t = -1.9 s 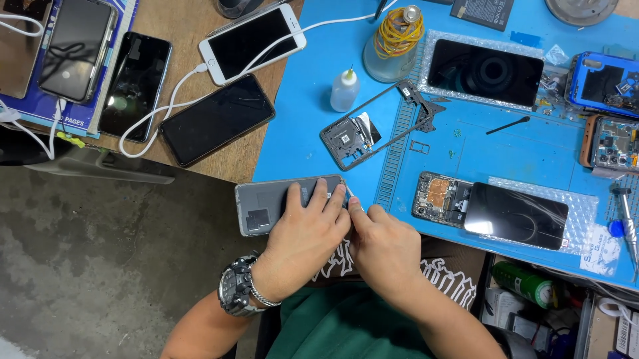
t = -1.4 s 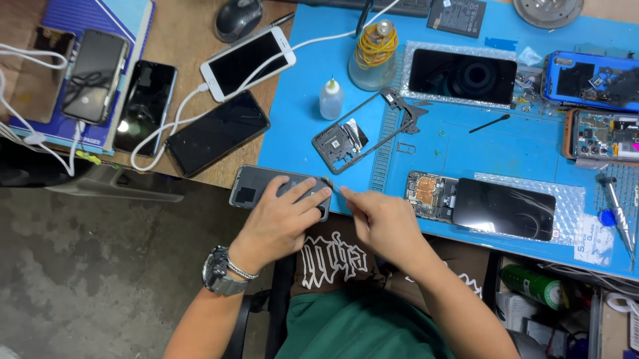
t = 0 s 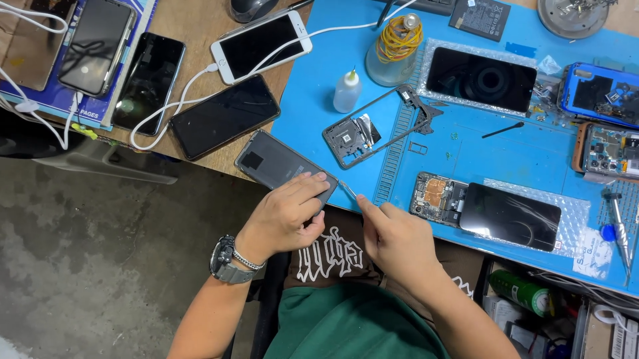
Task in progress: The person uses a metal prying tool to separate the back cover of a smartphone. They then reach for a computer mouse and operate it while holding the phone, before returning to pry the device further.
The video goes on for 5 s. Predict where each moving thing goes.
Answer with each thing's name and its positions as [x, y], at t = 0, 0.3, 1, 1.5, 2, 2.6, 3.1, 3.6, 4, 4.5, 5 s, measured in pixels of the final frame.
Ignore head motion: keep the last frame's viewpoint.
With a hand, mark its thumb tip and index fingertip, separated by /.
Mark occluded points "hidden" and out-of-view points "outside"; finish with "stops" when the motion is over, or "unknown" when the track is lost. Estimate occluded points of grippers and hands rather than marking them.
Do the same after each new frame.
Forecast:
thin metal prying tool: [348, 190] [345, 189] [344, 184] [347, 191] [343, 184] [345, 189] [337, 180] [340, 181] [339, 188] [334, 178] [333, 177]
right hand: [371, 217]/[358, 202] [364, 221]/[353, 200] [368, 204]/[356, 198] [373, 214]/[359, 204] [365, 208]/[353, 197] [365, 217]/[353, 202] [360, 204]/[346, 192] [360, 207]/[347, 195] [362, 208]/[346, 198] [355, 207]/[343, 191] [352, 205]/[340, 189]

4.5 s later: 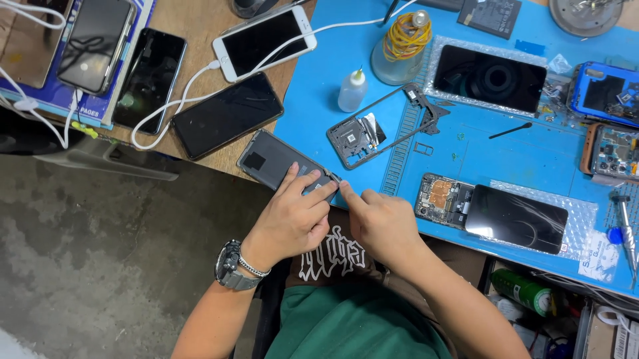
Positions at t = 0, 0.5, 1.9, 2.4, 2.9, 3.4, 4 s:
gray phone back cover: [288, 168] [289, 168] [288, 167] [286, 168] [312, 183] stops
thin metal prying tool: [336, 178] [335, 177] [345, 188] [332, 175] [351, 196] [353, 192] [357, 198]
left hand: [326, 212]/[322, 210] [325, 212]/[325, 209] [324, 214]/[324, 211] [323, 213]/[321, 210] [350, 237]/[342, 234] [342, 232]/[340, 226] [343, 232]/[340, 226]
right hand: [357, 208]/[345, 192] [354, 206]/[342, 190] [362, 218]/[352, 201] [351, 195]/[343, 192] [371, 222]/[356, 209] [375, 221]/[362, 204] [377, 238]/[365, 212]

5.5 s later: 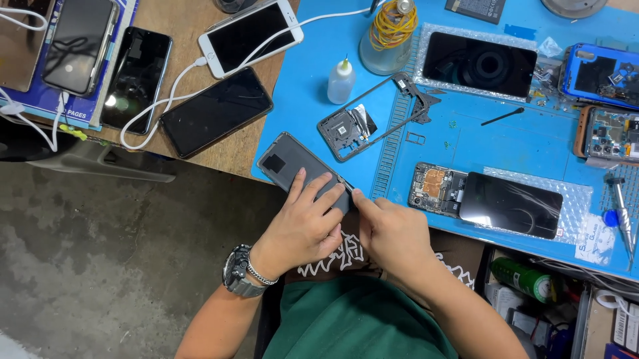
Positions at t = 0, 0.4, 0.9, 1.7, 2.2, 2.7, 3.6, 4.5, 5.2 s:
thin metal prying tool: [347, 185] [352, 189] [352, 190] [345, 181] [350, 189] [344, 191] [342, 181] [343, 188] [333, 174]
right hand: [367, 215]/[355, 202] [373, 221]/[359, 205] [373, 220]/[360, 203] [363, 215]/[351, 195] [370, 219]/[357, 202] [364, 223]/[350, 202] [358, 215]/[348, 193] [363, 219]/[351, 202] [355, 201]/[341, 188]

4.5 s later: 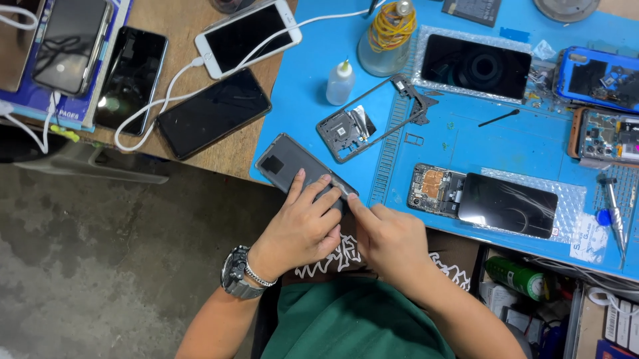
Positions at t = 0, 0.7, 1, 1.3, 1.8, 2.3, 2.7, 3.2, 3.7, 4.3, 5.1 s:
gray phone back cover: [305, 177] [303, 175] [304, 177] [305, 176] [305, 178] [305, 178] [307, 179] [318, 166] [316, 184] [312, 180] [317, 180]
thin metal prying tool: [342, 189] [333, 175] [343, 184] [335, 181] [336, 187] [334, 183] [339, 182] hidden hidden [339, 176] [338, 172]
left hand: [337, 226]/[334, 219] [337, 226]/[334, 219] [336, 226]/[334, 218] [334, 226]/[332, 219] [334, 225]/[330, 192] [334, 229]/[329, 189] [333, 233]/[328, 192] [340, 212]/[336, 195] [332, 243]/[325, 204] [338, 231]/[332, 194] outside
right hand: [363, 220]/[350, 203] [354, 202]/[340, 189] [364, 213]/[350, 197] [361, 213]/[344, 195] [359, 213]/[344, 201] [357, 210]/[341, 196] [360, 211]/[345, 186] unknown

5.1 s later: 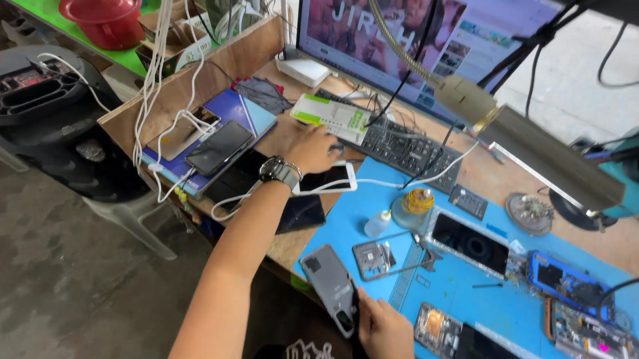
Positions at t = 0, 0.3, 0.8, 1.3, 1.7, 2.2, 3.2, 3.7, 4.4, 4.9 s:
black computer mouse: [332, 149] [332, 149] [332, 149] [332, 149] [332, 149] [325, 148] [295, 146] stops
left hand: [338, 158]/[331, 151] [313, 139]/[316, 135] [314, 134]/[324, 122] [319, 135]/[332, 129] [308, 125]/[325, 120] [328, 158]/[333, 143] [297, 156]/[310, 145] [302, 157]/[313, 145] [299, 156]/[308, 141] [299, 156]/[306, 143]

